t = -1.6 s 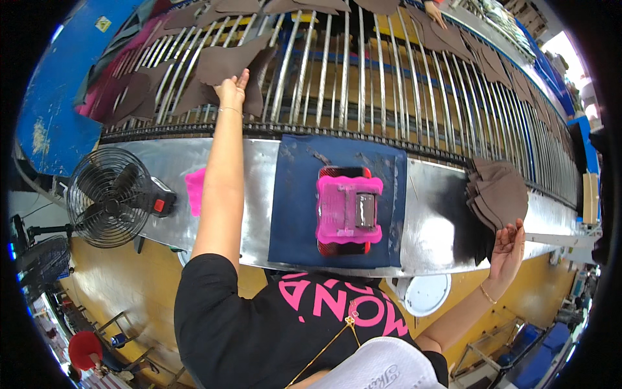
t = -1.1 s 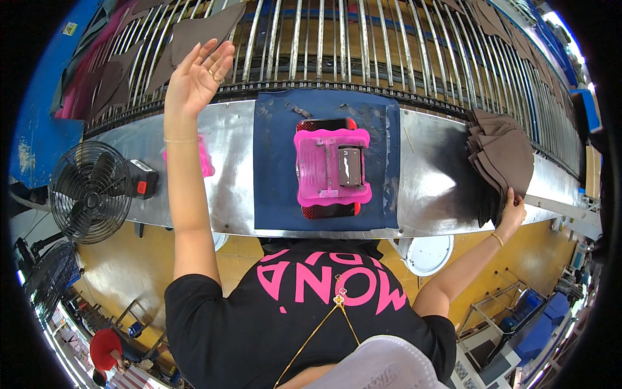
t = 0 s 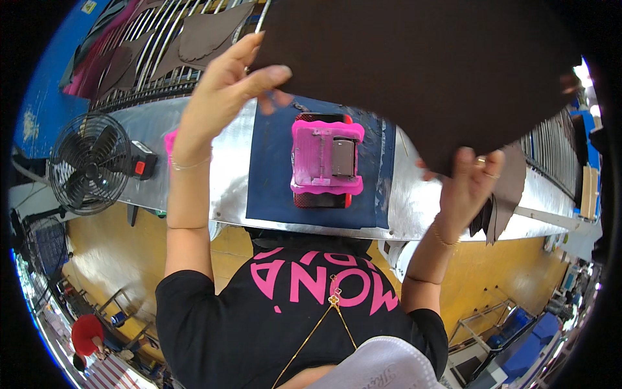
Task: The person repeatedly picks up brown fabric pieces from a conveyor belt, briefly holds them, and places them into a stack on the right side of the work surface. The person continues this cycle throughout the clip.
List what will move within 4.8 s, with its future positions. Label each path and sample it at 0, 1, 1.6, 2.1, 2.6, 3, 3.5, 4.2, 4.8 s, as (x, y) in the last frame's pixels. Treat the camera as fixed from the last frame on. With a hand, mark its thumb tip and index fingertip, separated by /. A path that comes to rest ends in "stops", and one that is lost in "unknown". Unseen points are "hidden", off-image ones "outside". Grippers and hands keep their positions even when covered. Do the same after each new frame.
brown scalloped fabric piece: (428, 63) (419, 150) (500, 139) (404, 69) (172, 35) (175, 39) (170, 41) (161, 47) (161, 47)
brown scalloped fabric piece: (509, 185) (509, 185) (509, 185) (509, 185) (509, 185) (509, 185) (518, 176) (492, 78) (338, 84)
left hand: (282, 69)/(281, 40) (304, 136)/(302, 129) (440, 108)/(461, 51) (376, 47)/(369, 38) (180, 50)/(169, 51) (159, 51)/(169, 49) (196, 13)/(205, 4) (332, 77)/(337, 36) (202, 120)/(202, 118)
right hand: (455, 150)/(472, 136) (431, 182)/(430, 177) (534, 212)/(537, 203) (548, 118)/(553, 83) (526, 186)/(527, 181) (515, 208)/(517, 208) (501, 207)/(510, 219) (491, 164)/(496, 153) (374, 152)/(376, 144)

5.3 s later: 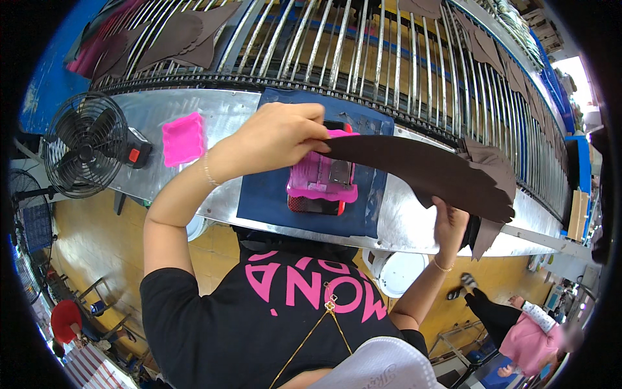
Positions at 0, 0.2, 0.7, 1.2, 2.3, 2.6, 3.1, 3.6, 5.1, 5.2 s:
brown scalloped fabric piece: (428, 170) (466, 178) (342, 10) (258, 40) stops
brown scalloped fabric piece: (496, 175) (496, 175) (496, 175) (496, 175) (496, 190) (523, 162) (325, 57) (326, 108) (431, 96) (419, 91)
left hand: (318, 149)/(321, 139) (361, 160)/(352, 150) (205, 65)/(205, 51) (176, 111)/(171, 97) (227, 98)/(231, 87) (240, 94)/(242, 78) (172, 88)/(172, 76) (214, 138)/(214, 135) (284, 66)/(283, 75) (283, 57)/(290, 64)
right hand: (434, 198)/(439, 194) (484, 216)/(482, 216) (392, 76)/(396, 62) (328, 54)/(342, 47) (489, 229)/(505, 234) (520, 216)/(533, 206) (360, 149)/(365, 138) (379, 167)/(378, 160) (474, 158)/(462, 138) (469, 155)/(456, 134)

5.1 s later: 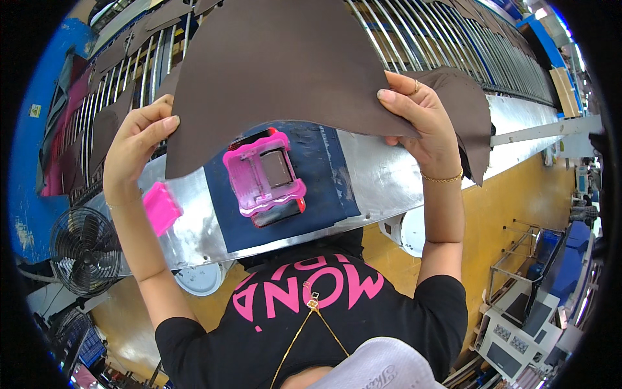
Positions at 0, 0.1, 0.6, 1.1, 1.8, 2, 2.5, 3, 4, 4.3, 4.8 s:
brown scalloped fabric piece: (277, 68) (265, 72) (236, 101) (151, 81) (181, 76) (185, 80) (173, 88) stops
brown scalloped fabric piece: (466, 112) (466, 112) (466, 112) (466, 112) (466, 112) (466, 112) (462, 110) (474, 76) (277, 139) (368, 129) (407, 72)
left hand: (174, 120)/(183, 124) (171, 113)/(185, 112) (149, 64)/(159, 57) (120, 78)/(117, 72) (163, 83)/(157, 82) (165, 95)/(157, 95) (152, 100)/(137, 99) (175, 91)/(169, 77) (191, 179)/(189, 180) (247, 164)/(245, 154) (305, 127)/(266, 130)
right hand: (388, 92)/(369, 79) (379, 92)/(358, 79) (352, 103)/(326, 91) (434, 80)/(422, 69) (474, 137)/(466, 131) (484, 145)/(478, 139) (474, 147)/(488, 157) (497, 136)/(498, 126) (342, 150)/(334, 146) (393, 155)/(393, 155) (469, 146)/(469, 128)

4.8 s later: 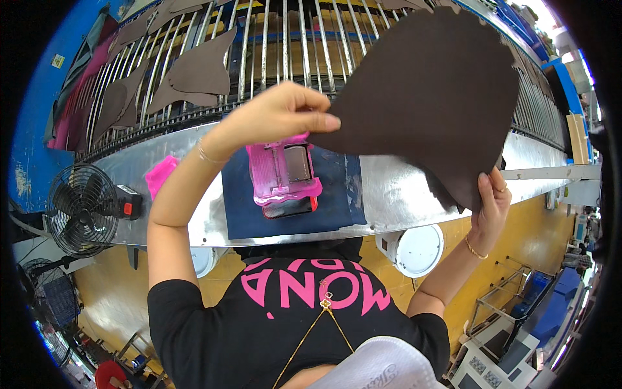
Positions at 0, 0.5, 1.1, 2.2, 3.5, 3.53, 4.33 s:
brown scalloped fabric piece: (437, 97) (368, 73) (314, 91) (154, 39) (172, 66) stops
brown scalloped fabric piece: (462, 137) (462, 137) (462, 137) (462, 137) (474, 145) (475, 145) (331, 36)
left hand: (337, 129)/(299, 125) (270, 89)/(286, 76) (237, 61)/(245, 59) (146, 71)/(143, 67) (179, 69)/(173, 58) (180, 69)/(174, 58) (249, 88)/(258, 72)
right hand: (480, 176)/(483, 159) (444, 138)/(437, 121) (408, 134)/(395, 115) (468, 127)/(459, 120) (479, 178)/(492, 187) (479, 178)/(492, 188) (446, 112)/(459, 99)

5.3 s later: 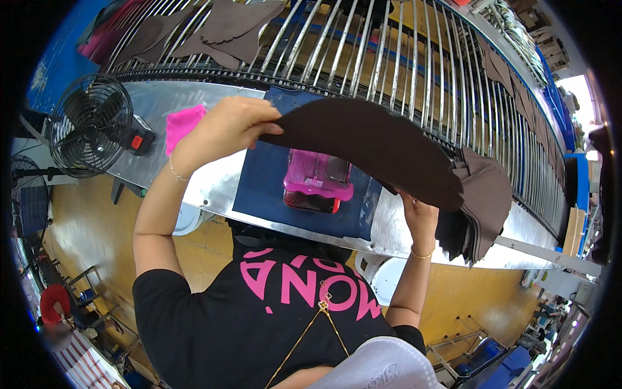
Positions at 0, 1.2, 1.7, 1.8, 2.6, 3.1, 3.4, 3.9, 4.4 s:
brown scalloped fabric piece: (374, 144) (446, 100) (400, 51) (377, 35) outside (204, 22) (189, 25) stops
brown scalloped fabric piece: (488, 194) (488, 194) (488, 194) (488, 194) (488, 194) (488, 194) (488, 194) (488, 194) (513, 205)
left hand: (274, 128)/(264, 125) (342, 75)/(347, 62) (280, 39)/(296, 30) (261, 39)/(275, 25) (206, 81)/(189, 63) (209, 86)/(194, 68) (212, 87)/(198, 69) (206, 80)/(196, 64) (229, 78)/(217, 58)
right hand: (400, 191)/(402, 188) (484, 192)/(485, 168) (468, 145)/(466, 121) (464, 117)/(463, 98) (249, 0)/outside (219, 29)/(231, 29) (218, 30)/(228, 34) (480, 223)/(489, 230) (482, 232)/(490, 243)

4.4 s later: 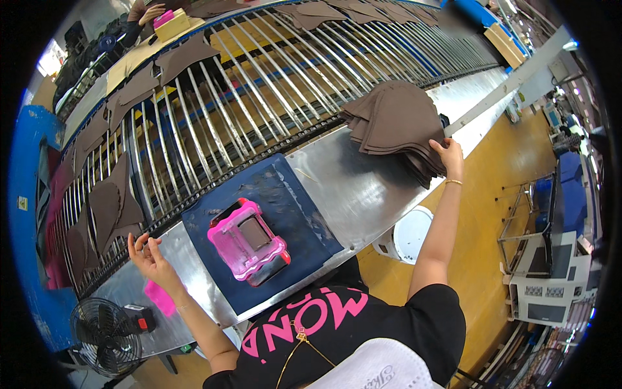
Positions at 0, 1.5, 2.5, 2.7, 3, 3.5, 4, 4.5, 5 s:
brown scalloped fabric piece: (403, 119) (232, 207) (235, 133) (195, 147) (172, 155) (167, 157) (165, 169) stops
left hand: (149, 239)/(132, 233) (183, 267)/(182, 265) (187, 190)/(198, 195) (153, 191)/(162, 196) (135, 204)/(141, 209) (146, 199)/(144, 202) (133, 212)/(128, 209) (144, 208)/(139, 200) (152, 211)/(144, 200)
right hand: (431, 141)/(447, 140) (299, 202)/(295, 201) (325, 127)/(317, 117) (263, 129)/(256, 123) (224, 136)/(219, 134) (206, 148)/(203, 139) (358, 88)/(364, 79) (425, 131)/(444, 132) (427, 136)/(445, 140)

